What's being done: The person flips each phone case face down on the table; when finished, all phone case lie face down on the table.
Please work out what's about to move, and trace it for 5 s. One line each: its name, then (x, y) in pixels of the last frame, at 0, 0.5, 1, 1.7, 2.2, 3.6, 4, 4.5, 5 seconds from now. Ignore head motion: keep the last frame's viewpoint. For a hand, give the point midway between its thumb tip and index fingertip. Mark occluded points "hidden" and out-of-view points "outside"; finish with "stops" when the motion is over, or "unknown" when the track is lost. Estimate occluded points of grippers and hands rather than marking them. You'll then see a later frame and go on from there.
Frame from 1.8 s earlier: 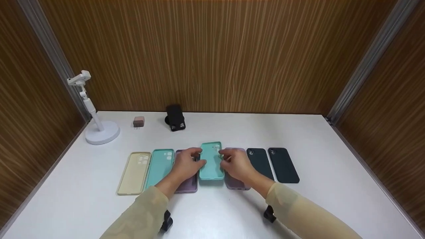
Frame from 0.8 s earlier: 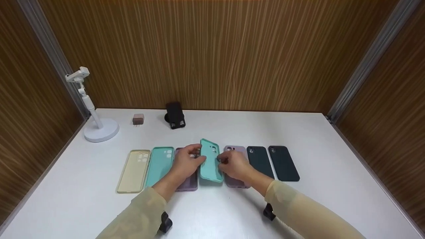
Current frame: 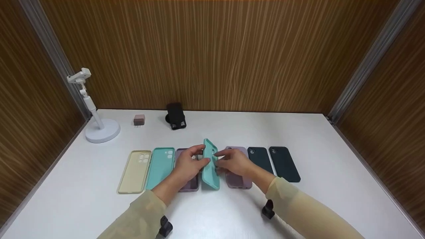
mint green phone case: (211, 164) (215, 164) (221, 163) (221, 161) (217, 157) (214, 167) stops
left hand: (211, 150) (219, 151) (226, 154) (222, 157) (213, 152) (210, 160) (210, 160) (203, 156) (188, 155)
right hand: (219, 158) (221, 147) (223, 150) (227, 149) (227, 147) (225, 162) (225, 161) (221, 156) (202, 157)

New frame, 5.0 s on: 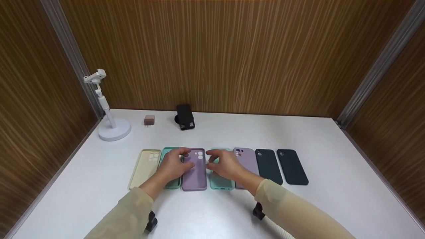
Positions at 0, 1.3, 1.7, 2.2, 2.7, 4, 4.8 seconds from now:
purple phone case: (195, 169) (194, 168) (193, 168) (193, 167) (196, 165) (199, 164) (201, 157)
left hand: (196, 155) (195, 163) (195, 163) (196, 161) (204, 159) (202, 153) (198, 147)
right hand: (210, 157) (208, 156) (207, 158) (205, 156) (207, 153) (204, 153) (206, 148)

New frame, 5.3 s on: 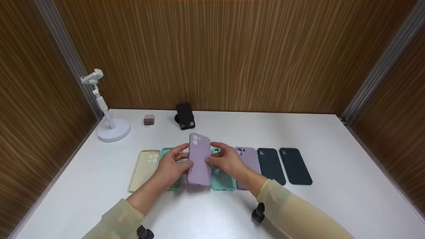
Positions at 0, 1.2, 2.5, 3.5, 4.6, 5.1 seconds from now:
purple phone case: (199, 159) (197, 166) stops
left hand: (195, 151) (192, 158) (192, 158) (170, 164) unknown
right hand: (212, 149) (210, 156) (209, 158) (185, 160) (184, 159) (184, 155)

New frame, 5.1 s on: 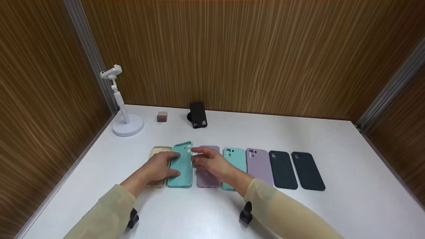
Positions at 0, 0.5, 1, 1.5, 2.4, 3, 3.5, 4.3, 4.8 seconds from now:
mint green phone case: (181, 165) (181, 165) (185, 164) (185, 165) (180, 163) (184, 154) (186, 155) (184, 160) (183, 161)
left hand: (183, 162) (187, 159) (191, 152) (194, 153) (183, 148) (181, 142) (181, 145) (178, 150) (178, 151)

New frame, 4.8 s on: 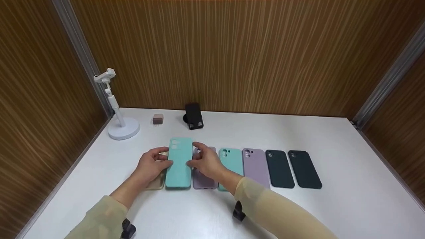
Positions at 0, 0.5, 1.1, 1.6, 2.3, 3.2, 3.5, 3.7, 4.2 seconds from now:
left hand: (174, 153) (174, 154) (175, 155) (176, 155) (176, 155) (176, 156) (175, 155) (172, 152) (156, 152)
right hand: (194, 151) (195, 152) (195, 153) (195, 156) (194, 156) (194, 157) (194, 157) (194, 156) (183, 156)

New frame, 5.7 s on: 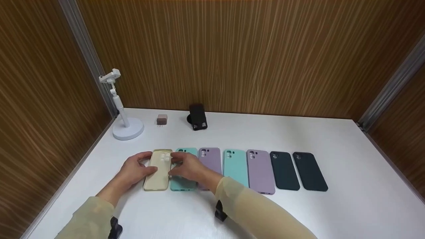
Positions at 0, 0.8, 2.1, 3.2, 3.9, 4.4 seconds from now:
cream phone case: (158, 169) (158, 169) (158, 168) (163, 166) (165, 166) (169, 167)
left hand: (158, 159) (158, 157) (156, 153) (165, 148) (169, 152) (173, 155)
right hand: (173, 161) (173, 165) (173, 165) (172, 162) (174, 149) (174, 150)

